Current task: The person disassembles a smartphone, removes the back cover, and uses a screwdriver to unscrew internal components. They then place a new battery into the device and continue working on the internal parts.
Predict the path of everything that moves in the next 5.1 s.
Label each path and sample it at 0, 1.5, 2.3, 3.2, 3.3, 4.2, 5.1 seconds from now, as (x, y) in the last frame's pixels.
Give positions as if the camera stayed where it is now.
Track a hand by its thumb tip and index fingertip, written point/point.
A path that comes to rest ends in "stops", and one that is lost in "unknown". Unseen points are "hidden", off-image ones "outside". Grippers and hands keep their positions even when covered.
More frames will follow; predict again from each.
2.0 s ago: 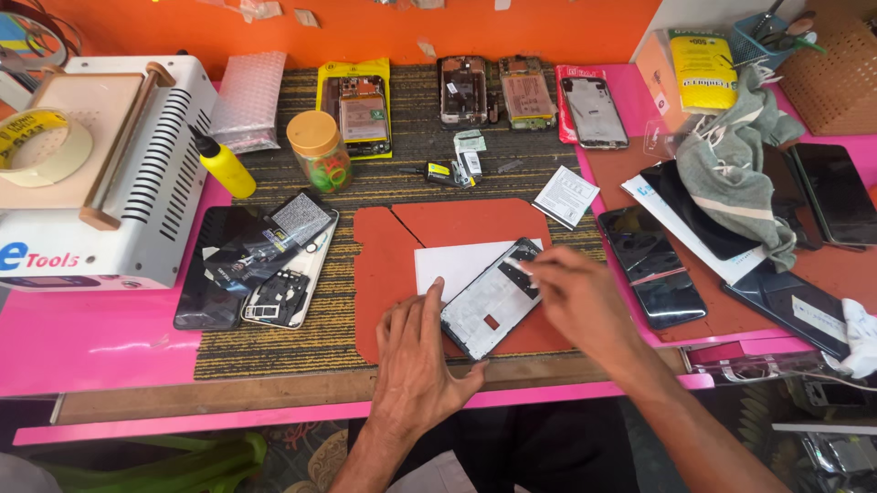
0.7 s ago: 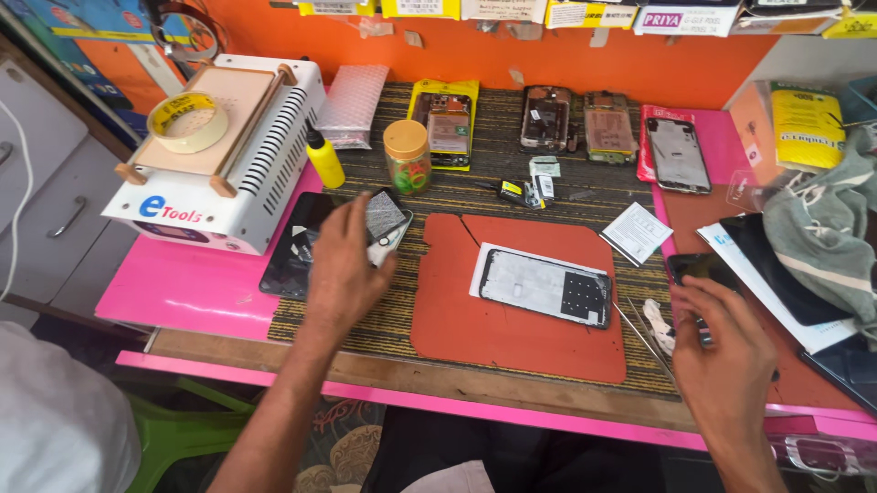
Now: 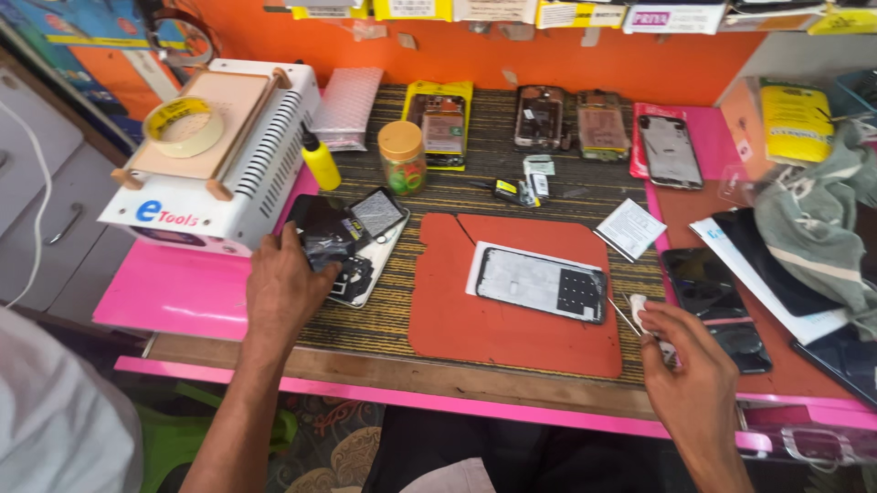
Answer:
smartphone chassis with exposed internals: (541, 285) (541, 285) (541, 285) (541, 285) (541, 285) (552, 264) (574, 267)
black replacement screen with yellow backing: (765, 267) (762, 247) (615, 351) (636, 388) (654, 374) (643, 224) (589, 195)
left hand: (337, 270)/(289, 226) (491, 326)/(484, 305) (630, 435)/(605, 303) (584, 405)/(656, 368) (551, 372)/(610, 304) (547, 279)/(535, 198) (566, 286)/(565, 200)
right hand: (649, 338)/(646, 314) (748, 287)/(799, 245) (609, 422)/(642, 302) (650, 417)/(628, 344) (649, 415)/(651, 323) (616, 299)/(664, 175) (581, 296)/(625, 158)

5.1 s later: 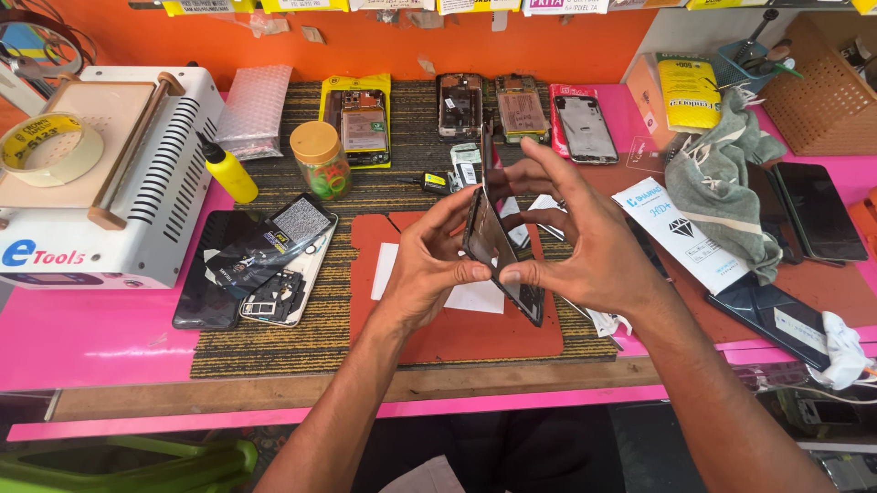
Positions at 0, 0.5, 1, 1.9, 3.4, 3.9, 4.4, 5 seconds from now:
smartphone chassis with exposed internals: (499, 255) (489, 253) (500, 252) (511, 264) (514, 263) (490, 263) (489, 270) (508, 263)
black replacement screen with yellow backing: (489, 185) (559, 235) (533, 265) (527, 265) (513, 261) (489, 261) (489, 270) (508, 263)
left hand: (488, 277)/(480, 189) (465, 258)/(460, 179) (509, 295)/(493, 198) (516, 313)/(500, 199) (491, 262)/(482, 223) (440, 260)/(437, 230) (434, 272)/(429, 244) (481, 292)/(458, 211)
right hand: (502, 285)/(526, 143) (550, 299)/(578, 179) (532, 332)/(540, 238) (526, 349)/(524, 261) (523, 303)/(497, 258) (558, 265)/(560, 237) (553, 267)/(553, 246) (555, 256)/(560, 229)

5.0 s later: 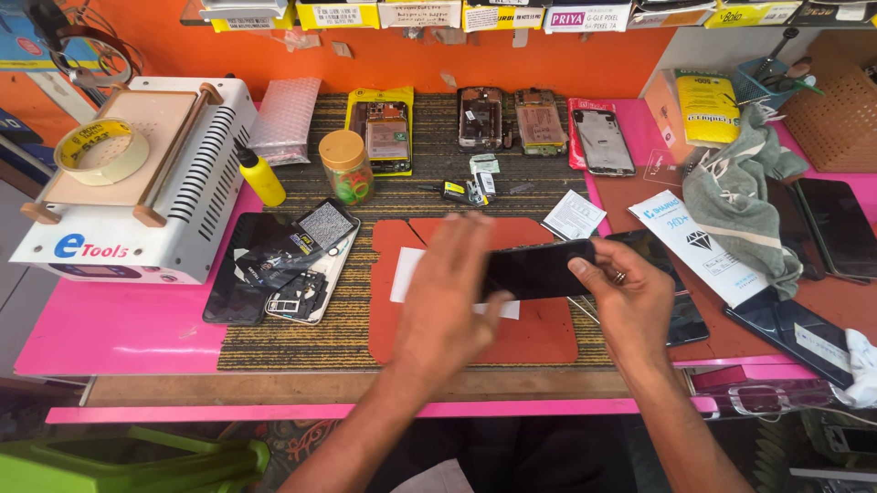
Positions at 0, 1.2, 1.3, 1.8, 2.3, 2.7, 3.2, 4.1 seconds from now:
smartphone chassis with exposed internals: (528, 271) (508, 276) (503, 278) (511, 295) (514, 299) (513, 300) (509, 305) (475, 277)
left hand: (500, 298)/(481, 218) (504, 263)/(506, 217) (488, 260)/(500, 219) (501, 295)/(496, 207) (506, 302)/(500, 214) (504, 300)/(499, 213) (498, 301)/(500, 222) (447, 288)/(441, 216)
right hand: (575, 266)/(580, 240) (577, 277)/(571, 260) (564, 290)/(567, 274) (519, 310)/(526, 271) (519, 305)/(519, 267) (520, 303)/(517, 269) (514, 305)/(509, 273) (496, 327)/(508, 270)

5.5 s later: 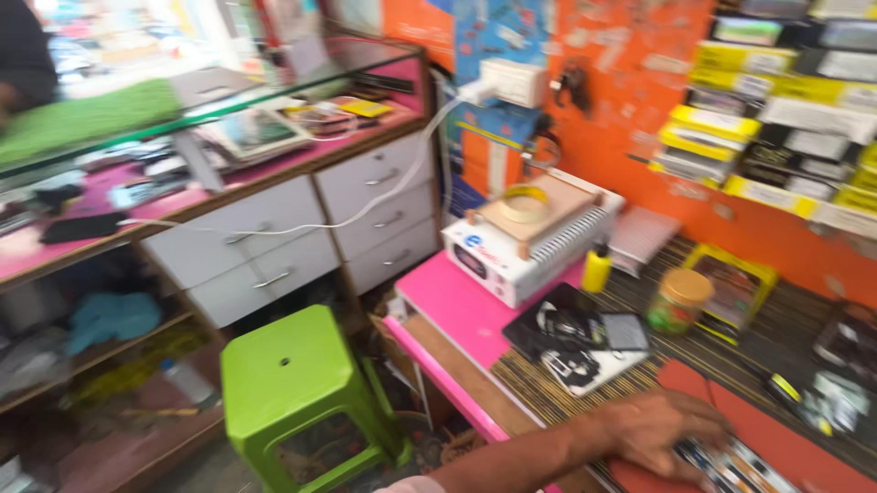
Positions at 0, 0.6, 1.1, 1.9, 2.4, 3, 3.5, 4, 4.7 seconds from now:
smartphone chassis with exposed internals: (733, 468) (677, 424) (607, 373) (724, 421) (714, 420) (711, 414) (714, 418) (709, 414) (695, 406)
white and green phone battery: (863, 444) (863, 444) (863, 444) (854, 411) (784, 410) (740, 435) (763, 437) (852, 437) (852, 437)
left hand: (704, 489)/(718, 451) (641, 430)/(660, 395) (574, 385)/(581, 352) (678, 426)/(701, 354) (670, 430)/(679, 391) (673, 423)/(684, 388) (669, 421)/(690, 385) (671, 423)/(685, 393) (665, 419)/(681, 392)
right hand: (690, 474)/(711, 441) (642, 435)/(664, 403) (615, 418)/(628, 379) (825, 410)/(849, 400) (823, 416)/(826, 389) (750, 420)/(747, 402) (788, 420)/(781, 403) (779, 443)/(757, 422) (724, 444)/(689, 411)

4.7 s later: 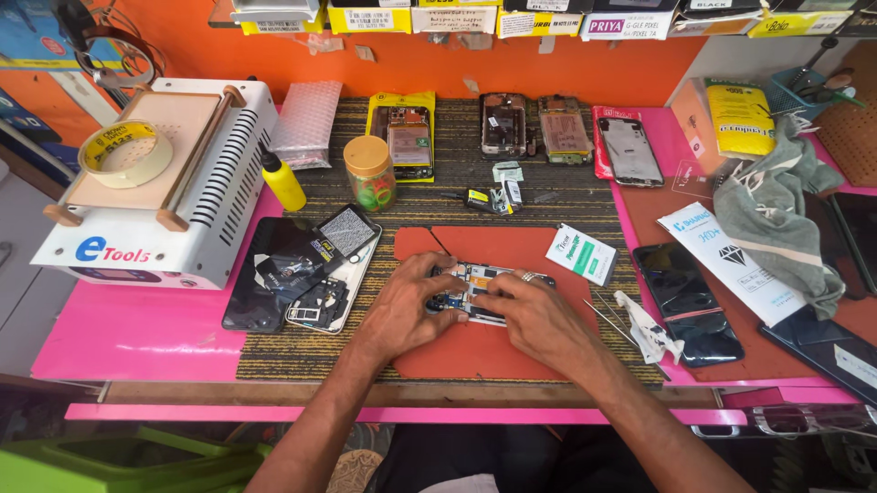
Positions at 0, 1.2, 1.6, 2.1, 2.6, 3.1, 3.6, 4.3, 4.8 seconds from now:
smartphone chassis with exposed internals: (478, 293) (491, 297) (484, 294) (485, 294) (488, 294) (491, 293) (494, 292) (497, 293) (501, 290)
white and green phone battery: (581, 253) (555, 260) (506, 296) (501, 294) (500, 294) (503, 296) (503, 294) (500, 294) (507, 289)
left hand: (460, 321)/(463, 288) (462, 322)/(462, 289) (462, 320)/(465, 288) (464, 320)/(465, 279) (467, 320)/(468, 271) (467, 318)/(466, 248) (458, 323)/(460, 235) (455, 326)/(463, 255) (464, 332)/(463, 265)
right hand: (510, 311)/(476, 299) (550, 294)/(546, 252) (509, 325)/(497, 293) (504, 316)/(490, 295) (501, 314)/(489, 296) (502, 326)/(498, 279) (510, 335)/(517, 255) (505, 296)/(513, 265) (515, 291)/(514, 269)

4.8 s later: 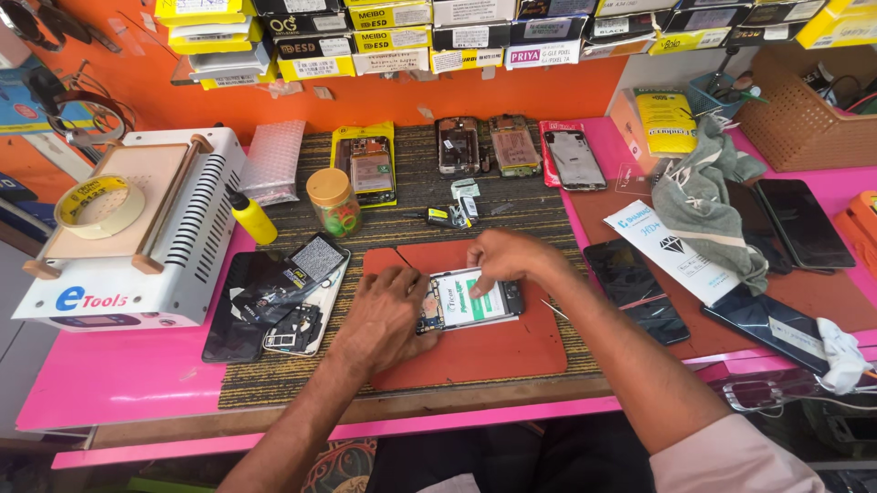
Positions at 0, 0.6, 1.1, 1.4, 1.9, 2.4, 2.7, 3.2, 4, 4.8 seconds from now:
smartphone chassis with exposed internals: (463, 300) (458, 301) (451, 301) (446, 303) (444, 303) (449, 303) (453, 300) (454, 301) (452, 301) (418, 328)
left hand: (429, 342)/(423, 279) (428, 335)/(419, 276) (424, 322)/(403, 262) (388, 288)/(381, 263) (392, 303)/(394, 291) (409, 332)/(416, 305) (423, 337)/(419, 306) (422, 340)/(421, 308) (421, 338)/(421, 307) (388, 368)/(386, 337)
right hand: (478, 299)/(476, 279) (472, 297)/(477, 263) (478, 265)/(480, 260) (483, 263)/(483, 258) (484, 263)/(483, 259) (486, 262)/(483, 255) (464, 343)/(451, 319) (443, 370)/(447, 332) (437, 372)/(447, 333) (409, 407)/(414, 365)

